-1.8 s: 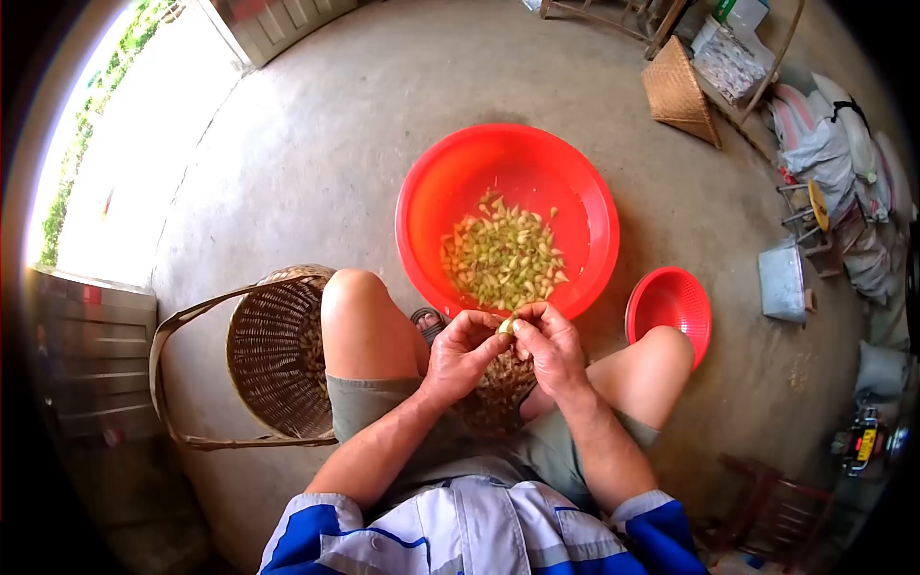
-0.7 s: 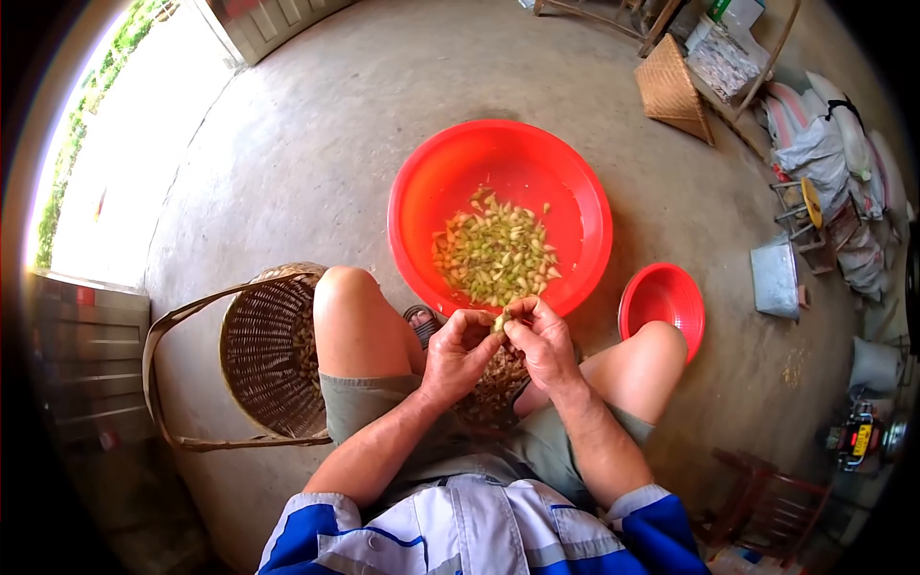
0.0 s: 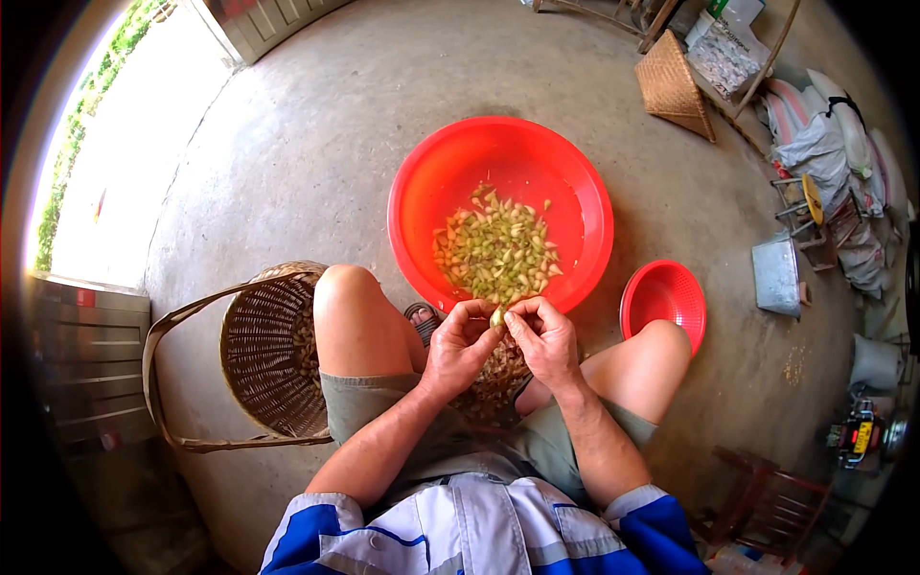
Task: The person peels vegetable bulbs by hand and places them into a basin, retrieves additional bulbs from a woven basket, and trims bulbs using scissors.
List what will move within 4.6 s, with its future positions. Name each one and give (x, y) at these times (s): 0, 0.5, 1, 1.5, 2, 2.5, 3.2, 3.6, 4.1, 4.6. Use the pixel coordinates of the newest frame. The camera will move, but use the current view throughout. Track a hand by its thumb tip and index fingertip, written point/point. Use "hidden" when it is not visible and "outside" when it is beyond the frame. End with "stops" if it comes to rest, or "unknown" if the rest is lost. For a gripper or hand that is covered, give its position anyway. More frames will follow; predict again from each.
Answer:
left hand: (499, 327)/(492, 307) (484, 316)/(486, 298) (487, 319)/(486, 301) (500, 331)/(499, 312) (497, 327)/(499, 310) (501, 332)/(499, 314) (485, 320)/(490, 305) (485, 321)/(489, 306) (496, 329)/(502, 310) (492, 326)/(501, 312)
right hand: (510, 316)/(512, 313) (508, 322)/(513, 324) (510, 334)/(515, 324) (514, 327)/(519, 327) (517, 326)/(522, 327) (516, 325)/(519, 328) (515, 331)/(523, 328) (516, 330)/(519, 323) (515, 329)/(521, 330) (521, 325)/(523, 321)

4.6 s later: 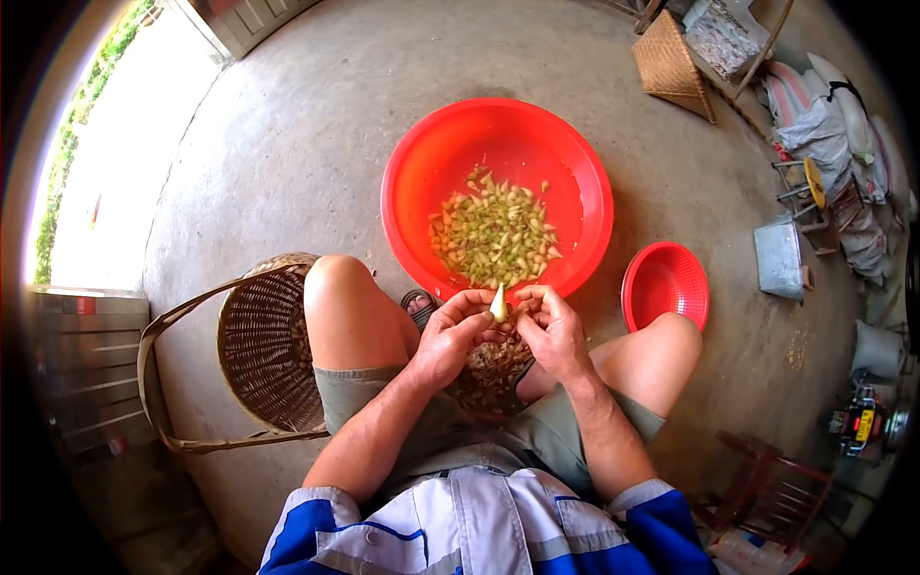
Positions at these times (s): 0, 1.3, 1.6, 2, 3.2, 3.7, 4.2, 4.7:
left hand: (487, 313)/(497, 299) (502, 327)/(507, 309) stops

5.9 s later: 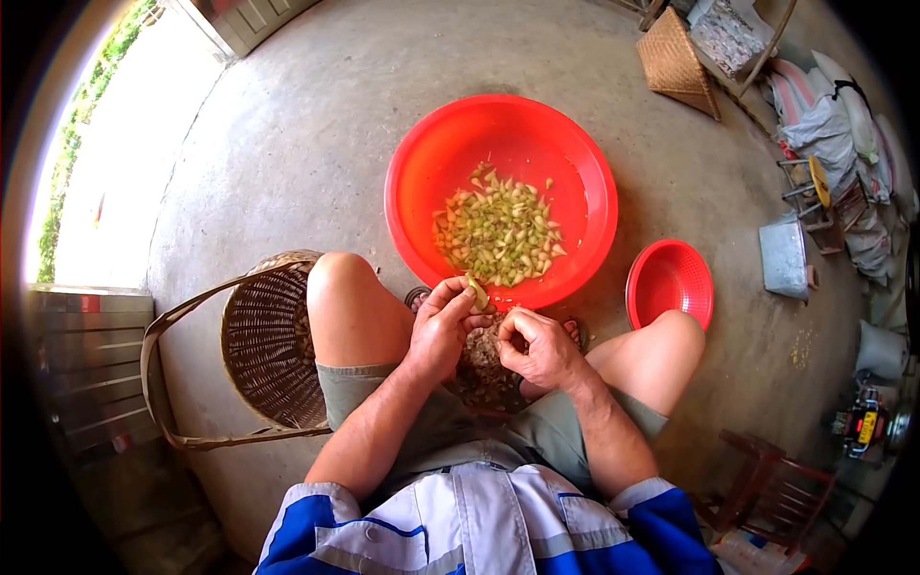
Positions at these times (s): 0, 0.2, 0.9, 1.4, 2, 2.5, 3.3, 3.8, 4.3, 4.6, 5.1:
pale green vegetable bulb: (477, 293) (484, 296) (493, 303) (499, 306) (499, 304) (503, 309) (502, 308) (493, 304) stops
left hand: (467, 289)/(472, 282) (470, 290)/(478, 285) (492, 309)/(492, 299) (495, 313)/(496, 300) (493, 313)/(498, 297) (498, 319)/(502, 303) (499, 320)/(500, 303) (481, 302)/(480, 292) (480, 302)/(485, 287) (487, 307)/(492, 291) (493, 310)/(497, 294)
right hand: (503, 342)/(511, 336) (511, 330)/(517, 327) (505, 317)/(510, 311) (512, 315)/(519, 310) (510, 313)/(512, 309) (516, 312)/(522, 306) (513, 305)/(517, 305) (526, 297)/(527, 303) (517, 307)/(514, 303) (508, 312)/(511, 306) (511, 309)/(519, 305)

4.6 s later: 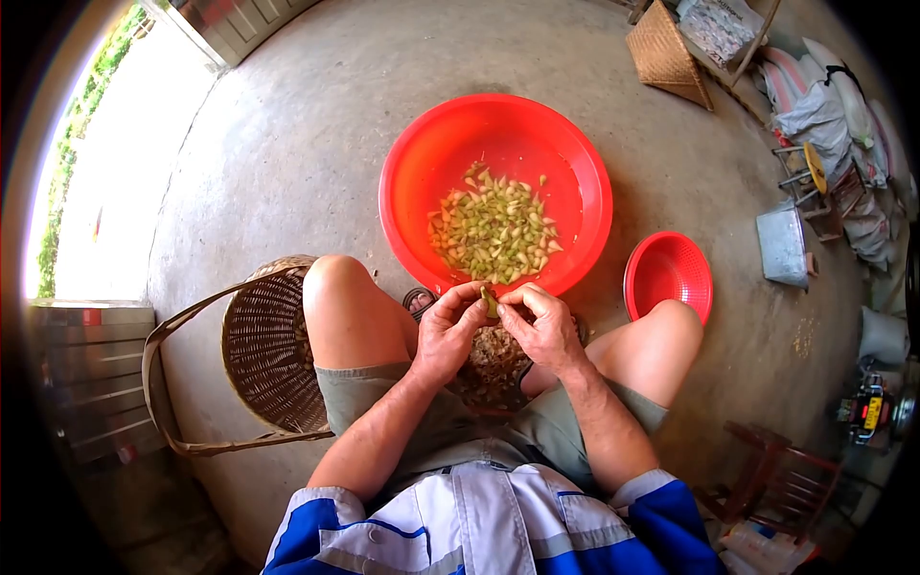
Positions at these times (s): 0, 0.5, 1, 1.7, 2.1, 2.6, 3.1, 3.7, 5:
pale green vegetable bulb: (490, 303) (488, 301) (484, 298) (490, 318) (488, 332) (492, 333) (485, 342) (481, 330) hidden
left hand: (481, 303)/(486, 287) (488, 307)/(490, 291) (475, 299)/(479, 281) (475, 314)/(478, 320) (475, 319)/(474, 333) (481, 320)/(478, 336) (480, 318)/(483, 331) (468, 309)/(476, 315) (336, 343)/(335, 343)
right hand: (502, 308)/(505, 302) (505, 305)/(513, 301) (518, 296)/(519, 294) (492, 327)/(503, 321) (502, 339)/(506, 334) (503, 341)/(503, 330) (501, 345)/(500, 340) (489, 381)/(491, 378) (483, 389)/(473, 375)

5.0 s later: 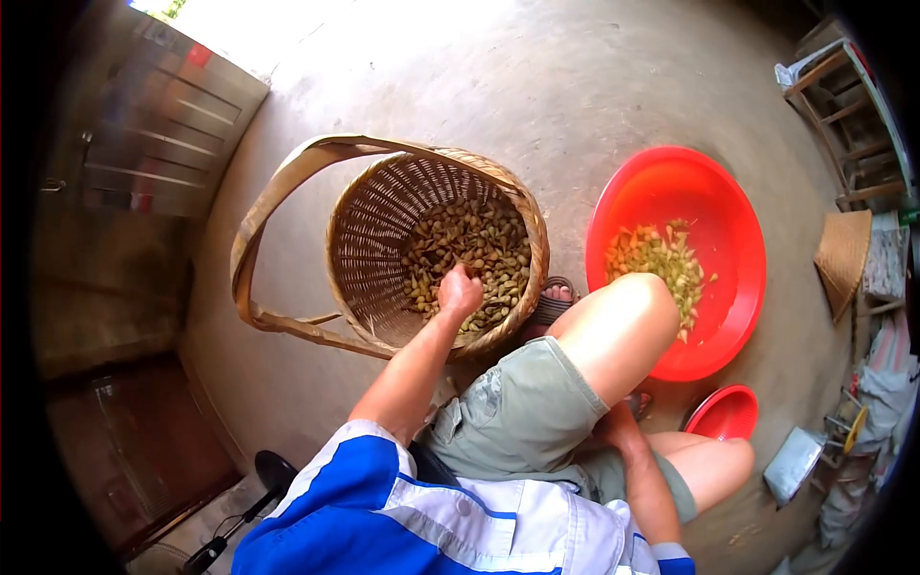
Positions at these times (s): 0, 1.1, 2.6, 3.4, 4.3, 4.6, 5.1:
green vegetable bulb with brown skin: hidden hidden hidden hidden (668, 347) (697, 410) (687, 403)
left hand: (476, 278)/(470, 274) (505, 255)/(502, 230) (484, 287)/(483, 275) (485, 269)/(489, 273) (651, 341)/(664, 327) (691, 407)/(701, 398) (675, 401)/(671, 400)
right hand: (582, 422)/(581, 404) (583, 403)/(581, 378) (584, 413)/(590, 379) (586, 396)/(582, 373) (663, 412)/(688, 386) (699, 422)/(707, 416) (700, 409)/(694, 409)

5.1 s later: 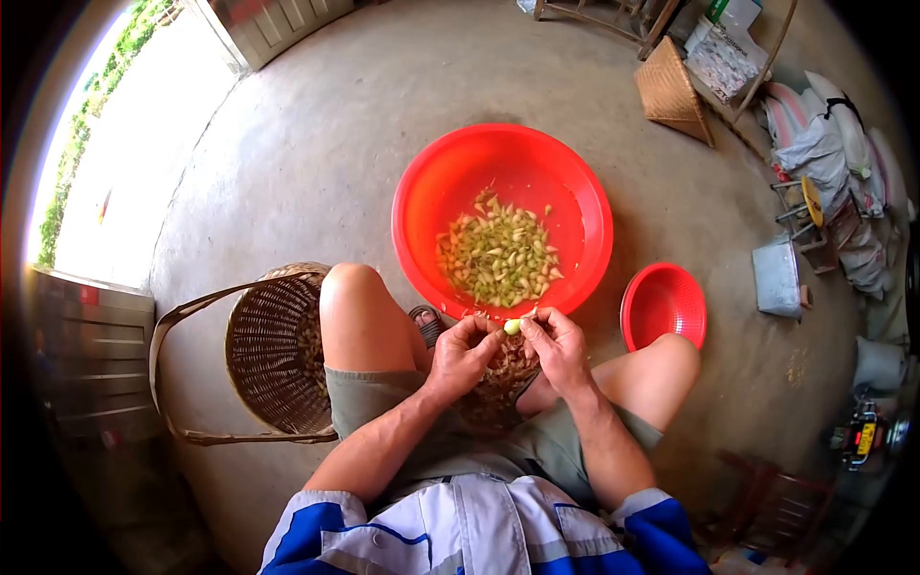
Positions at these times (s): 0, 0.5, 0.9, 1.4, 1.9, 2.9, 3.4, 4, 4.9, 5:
left hand: (499, 333)/(499, 335) (511, 363)/(512, 353) (512, 347)/(515, 339) (496, 332)/(513, 333) (495, 329)/(501, 327) (510, 349)/(516, 340) stops
right hand: (525, 323)/(524, 326) (531, 326)/(526, 331) (529, 329)/(526, 339) (532, 332)/(531, 329) (518, 343)/(523, 339) (525, 340)/(528, 337) stops

